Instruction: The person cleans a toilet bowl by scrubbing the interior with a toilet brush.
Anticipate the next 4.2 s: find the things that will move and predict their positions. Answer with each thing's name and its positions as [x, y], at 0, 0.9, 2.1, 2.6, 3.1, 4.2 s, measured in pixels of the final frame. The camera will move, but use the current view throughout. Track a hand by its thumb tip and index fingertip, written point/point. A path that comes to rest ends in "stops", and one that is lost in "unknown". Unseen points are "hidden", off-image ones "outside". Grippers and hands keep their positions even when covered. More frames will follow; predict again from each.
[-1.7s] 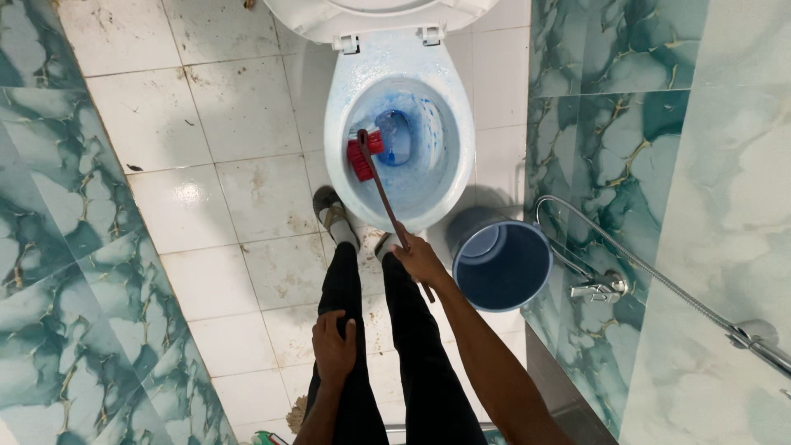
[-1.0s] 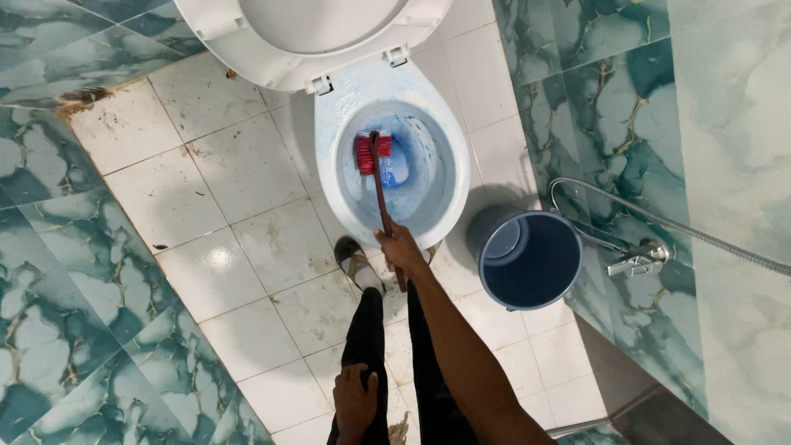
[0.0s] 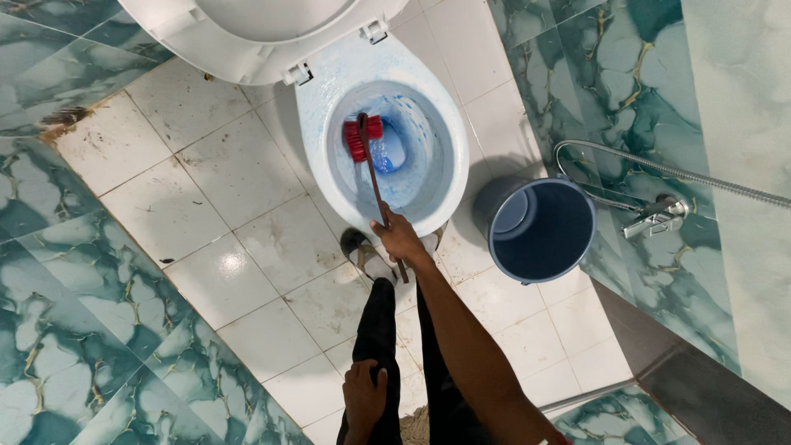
red toilet brush with long brown handle: [374, 183] [392, 175] [405, 161] [436, 194] [440, 223] [388, 180]
right hand: [372, 225]/[380, 204] [372, 206]/[379, 195] [421, 215]/[436, 195] [462, 229]/[463, 210] [461, 275]/[456, 238] [399, 210]/[401, 225]

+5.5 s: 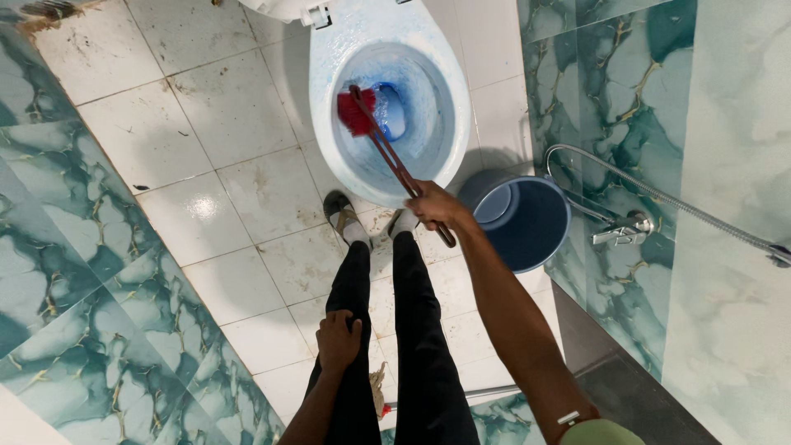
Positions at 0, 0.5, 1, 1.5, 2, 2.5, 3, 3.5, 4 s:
red toilet brush with long brown handle: [388, 153] [459, 178] [431, 164] [391, 144] [421, 98] [428, 117] [413, 59] [440, 169] [414, 103]
left hand: [360, 322]/[350, 314] [371, 318]/[361, 311] [379, 307]/[367, 300] [377, 303]/[366, 298] [375, 301]/[363, 296] [373, 300]/[362, 297] stops
right hand: [407, 204]/[403, 181] [520, 199]/[488, 187] [489, 170]/[465, 162] [414, 130]/[418, 134] [464, 104]/[460, 94] [466, 122]/[464, 111] [451, 64]/[456, 56] [465, 178]/[474, 195] [425, 108]/[420, 120]

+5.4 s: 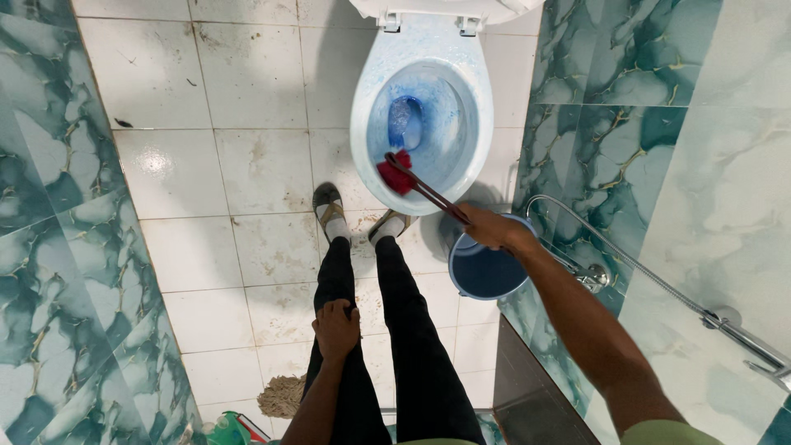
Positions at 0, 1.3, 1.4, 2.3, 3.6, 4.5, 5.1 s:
red toilet brush with long brown handle: [433, 195] [465, 200] [449, 196] [412, 169] [418, 178] [416, 174] [410, 162]
right hand: [463, 229]/[457, 216] [514, 230]/[493, 216] [502, 221]/[478, 206] [436, 217]/[434, 199] [443, 227]/[443, 205] [424, 224]/[428, 202] [412, 211]/[422, 190]

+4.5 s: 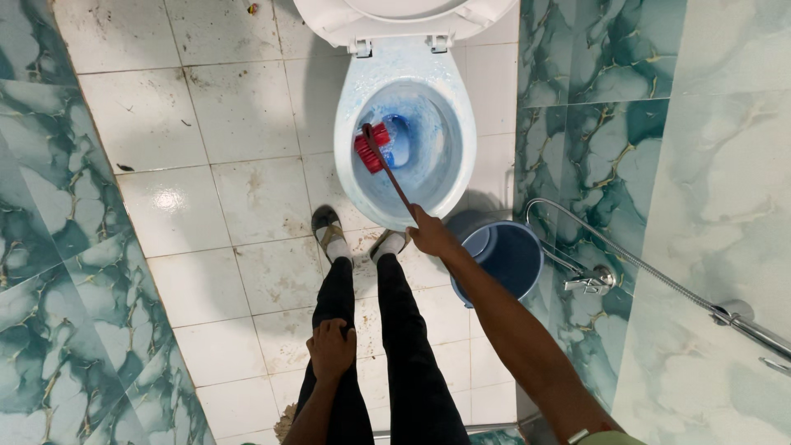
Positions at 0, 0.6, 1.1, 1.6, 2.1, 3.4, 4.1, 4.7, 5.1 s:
red toilet brush with long brown handle: [394, 182] [387, 170] [399, 167] [392, 194] [382, 208] [373, 176] [384, 158] [387, 146] [419, 169]
left hand: [351, 331]/[342, 323] [346, 339]/[336, 330] [341, 339]/[332, 329] [376, 313]/[372, 309] [393, 278]/[404, 294] [371, 240]/[382, 255] [374, 186]/[382, 205] [368, 202]/[373, 223] [389, 215]/[384, 215]
right hand: [407, 231]/[409, 208] [393, 219]/[403, 197] [409, 212]/[420, 190] [395, 237]/[409, 215] [381, 243]/[384, 246] [371, 214]/[368, 202] [377, 175]/[370, 187] [373, 181]/[362, 175] [399, 202]/[401, 187]

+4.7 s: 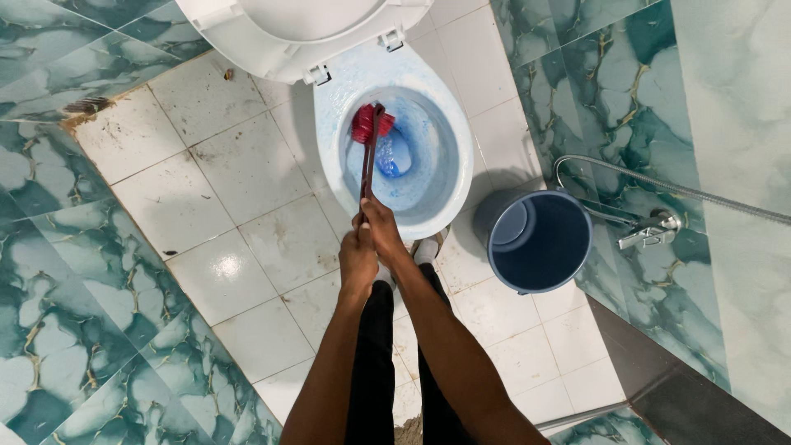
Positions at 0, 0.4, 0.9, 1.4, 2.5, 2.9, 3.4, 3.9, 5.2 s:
red toilet brush with long brown handle: [368, 163] [407, 175] [389, 159] [390, 156] [393, 243] [422, 232] [400, 226] [420, 220] [403, 194]
left hand: [365, 224]/[377, 241] [387, 231]/[386, 231] [377, 216]/[388, 233] [379, 217]/[383, 231] [370, 297]/[371, 306] [423, 291]/[416, 291] [453, 300]/[434, 288] [495, 282]/[451, 265] [472, 261]/[435, 249]
right hand: [365, 201]/[354, 198] [398, 212]/[398, 196] [381, 196]/[375, 185] [384, 196]/[380, 185] [384, 278]/[376, 272] [429, 252]/[420, 241] [417, 259]/[413, 252] [453, 253]/[446, 237] [426, 236]/[420, 209]

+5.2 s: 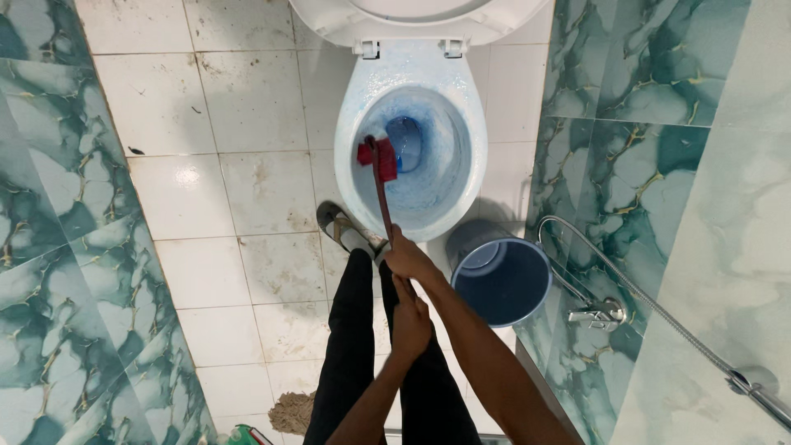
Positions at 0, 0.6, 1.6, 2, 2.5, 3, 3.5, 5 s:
red toilet brush with long brown handle: [383, 204] [400, 179] [392, 177] [390, 179] [389, 172] [388, 203] [385, 208] [403, 138]
left hand: [420, 296]/[392, 270] [419, 268]/[394, 238] [398, 266]/[375, 235] [395, 267]/[375, 241] [400, 267]/[379, 240] [405, 292]/[384, 266] [418, 289]/[396, 269] [386, 319]/[392, 315]
right hand: [389, 251]/[394, 222] [394, 218]/[400, 200] [378, 216]/[380, 205] [380, 220]/[385, 207] [379, 221]/[386, 205] [383, 244]/[391, 224] [388, 249]/[398, 231] [428, 151]/[425, 123]

